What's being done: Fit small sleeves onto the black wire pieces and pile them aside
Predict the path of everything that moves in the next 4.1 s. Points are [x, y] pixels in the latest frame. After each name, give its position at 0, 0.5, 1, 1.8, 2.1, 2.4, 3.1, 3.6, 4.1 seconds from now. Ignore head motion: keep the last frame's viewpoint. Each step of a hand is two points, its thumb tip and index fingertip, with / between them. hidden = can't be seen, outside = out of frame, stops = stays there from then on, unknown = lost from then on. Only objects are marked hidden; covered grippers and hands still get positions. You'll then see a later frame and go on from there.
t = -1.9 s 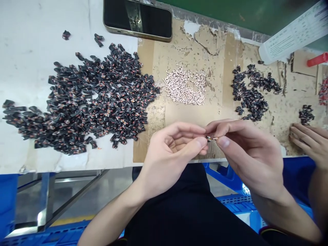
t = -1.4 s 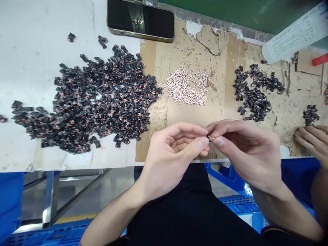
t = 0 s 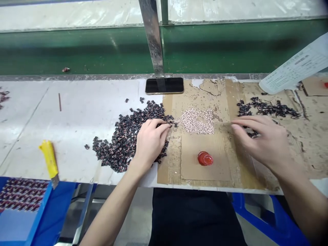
small black wire piece: hidden [164, 125] hidden hidden hidden hidden [180, 147] [214, 162] [215, 163]
small pale pink sleeve: hidden hidden [212, 122] [209, 146] [210, 155] [213, 160] [209, 161] [226, 162] [218, 164]
left hand: [168, 128]/[171, 128] [166, 125]/[167, 120] [183, 136]/[177, 135] [206, 149]/[209, 150] [214, 163]/[211, 164] [211, 163]/[208, 158] [184, 152]/[182, 144] [217, 162]/[213, 157] [220, 165]/[213, 159]
right hand: [232, 128]/[228, 125] [194, 123]/[188, 127] [212, 124]/[212, 119] [209, 148]/[210, 143] [211, 157]/[211, 158] [216, 162]/[215, 162] [215, 165]/[210, 164] [226, 163]/[225, 161] [219, 164]/[218, 164]

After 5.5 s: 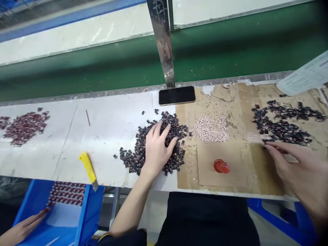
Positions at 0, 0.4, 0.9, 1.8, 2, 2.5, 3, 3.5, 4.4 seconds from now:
small black wire piece: [265, 143] [299, 181] outside hidden hidden hidden hidden hidden hidden
small pale pink sleeve: hidden [300, 176] outside hidden hidden hidden hidden hidden hidden
small black wire piece: hidden hidden [198, 155] [220, 159] [206, 153] [210, 160] [214, 167] [219, 175] [202, 171]
small pale pink sleeve: hidden hidden hidden hidden hidden hidden [224, 155] [227, 162] [232, 173]
left hand: [174, 136]/[169, 125] [176, 137]/[176, 136] [195, 155]/[195, 151] [221, 161]/[214, 156] [206, 156]/[204, 145] [184, 166]/[189, 165] [200, 169]/[208, 168] [221, 180]/[229, 182] [202, 176]/[203, 167]
right hand: [268, 147]/[267, 144] [300, 177]/[319, 181] unknown

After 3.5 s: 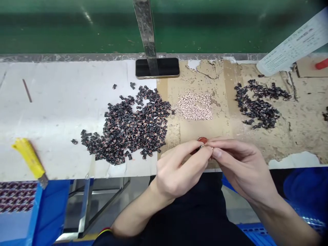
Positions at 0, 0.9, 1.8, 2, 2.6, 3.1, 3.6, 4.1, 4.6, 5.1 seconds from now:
small black wire piece: [202, 147] [183, 146] [213, 154] [214, 155] [214, 156] [216, 157] hidden hidden hidden hidden
small pale pink sleeve: [210, 134] [214, 147] [222, 154] [220, 155] [218, 157] [218, 155] hidden hidden hidden hidden
left hand: [203, 153]/[213, 152] [184, 153]/[184, 141] [215, 155]/[213, 149] [214, 156]/[212, 150] [215, 158]/[214, 153] [218, 152]/[215, 144] [139, 134]/[128, 117] [142, 126]/[144, 122] [141, 132]/[147, 116] [169, 135]/[171, 131]
right hand: [210, 153]/[210, 145] [217, 150]/[214, 147] [222, 154]/[222, 154] [219, 156]/[219, 158] [218, 159]/[220, 155] [213, 161]/[223, 147] [245, 124]/[243, 119] [196, 109]/[191, 110] [198, 106]/[193, 106] [205, 104]/[201, 103]

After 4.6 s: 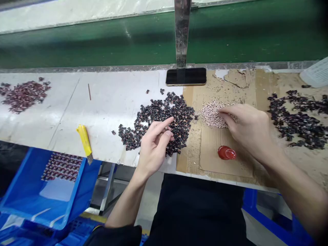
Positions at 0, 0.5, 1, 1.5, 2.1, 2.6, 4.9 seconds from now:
small black wire piece: [170, 129] hidden hidden hidden hidden [201, 155] hidden
small pale pink sleeve: hidden [228, 109] [242, 137] [239, 145] [238, 160] [239, 159] hidden
left hand: [168, 132]/[175, 119] [194, 137]/[196, 134] [235, 143]/[238, 142] [231, 149]/[237, 148] [212, 155]/[215, 153] [208, 154]/[217, 149] [148, 129]/[149, 124]
right hand: [222, 114]/[217, 114] [231, 113]/[227, 112] [240, 137]/[244, 135] [237, 147]/[239, 144] [240, 163]/[239, 161] [241, 161]/[240, 160] [235, 121]/[237, 114]

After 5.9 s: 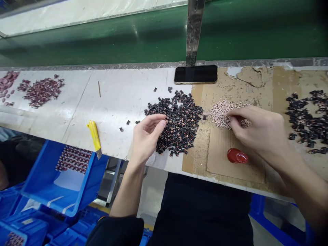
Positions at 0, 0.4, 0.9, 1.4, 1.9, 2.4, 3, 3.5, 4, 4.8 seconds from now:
small black wire piece: [167, 120] [197, 129] [204, 134] [210, 139] [216, 143] [233, 153] [253, 166] [254, 165] [257, 163] hidden
small pale pink sleeve: hidden hidden [258, 146] [257, 153] [249, 161] [256, 164] [260, 168] [259, 168] [260, 161] hidden
left hand: [166, 121]/[166, 116] [194, 127]/[196, 129] [249, 150]/[264, 146] [248, 156]/[262, 160] [218, 148]/[223, 140] [230, 156]/[236, 150] [253, 168]/[252, 159] [256, 167]/[252, 158] [252, 161]/[252, 148] [207, 123]/[206, 125]
right hand: [235, 117]/[227, 117] [246, 117]/[242, 116] [256, 148]/[267, 139] [255, 156]/[256, 155] [257, 165]/[251, 162] [257, 166]/[256, 165] [258, 169]/[256, 167] [255, 170]/[260, 163] [256, 166]/[271, 156] [234, 121]/[226, 120]

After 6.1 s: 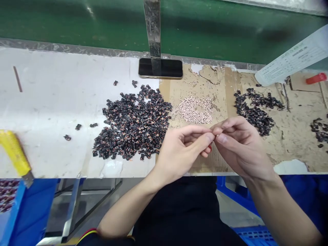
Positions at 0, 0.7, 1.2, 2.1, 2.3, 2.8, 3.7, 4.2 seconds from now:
small black wire piece: hidden hidden hidden [184, 141] [187, 142] [212, 154] [210, 155] [238, 123]
small pale pink sleeve: [217, 135] [213, 141] [212, 143] [210, 151] [210, 151] [220, 155] [211, 153] hidden
left hand: [225, 139]/[218, 138] [221, 150]/[216, 144] [206, 145]/[213, 148] [186, 147]/[186, 136] [187, 147]/[190, 141] [213, 153]/[213, 152] [220, 158]/[213, 155] [158, 117]/[160, 113]
right hand: [217, 137]/[225, 128] [212, 143]/[222, 133] [211, 146]/[213, 142] [213, 155]/[209, 151] [212, 156]/[208, 152] [220, 156]/[220, 156] [212, 163]/[215, 157] [242, 121]/[239, 120]

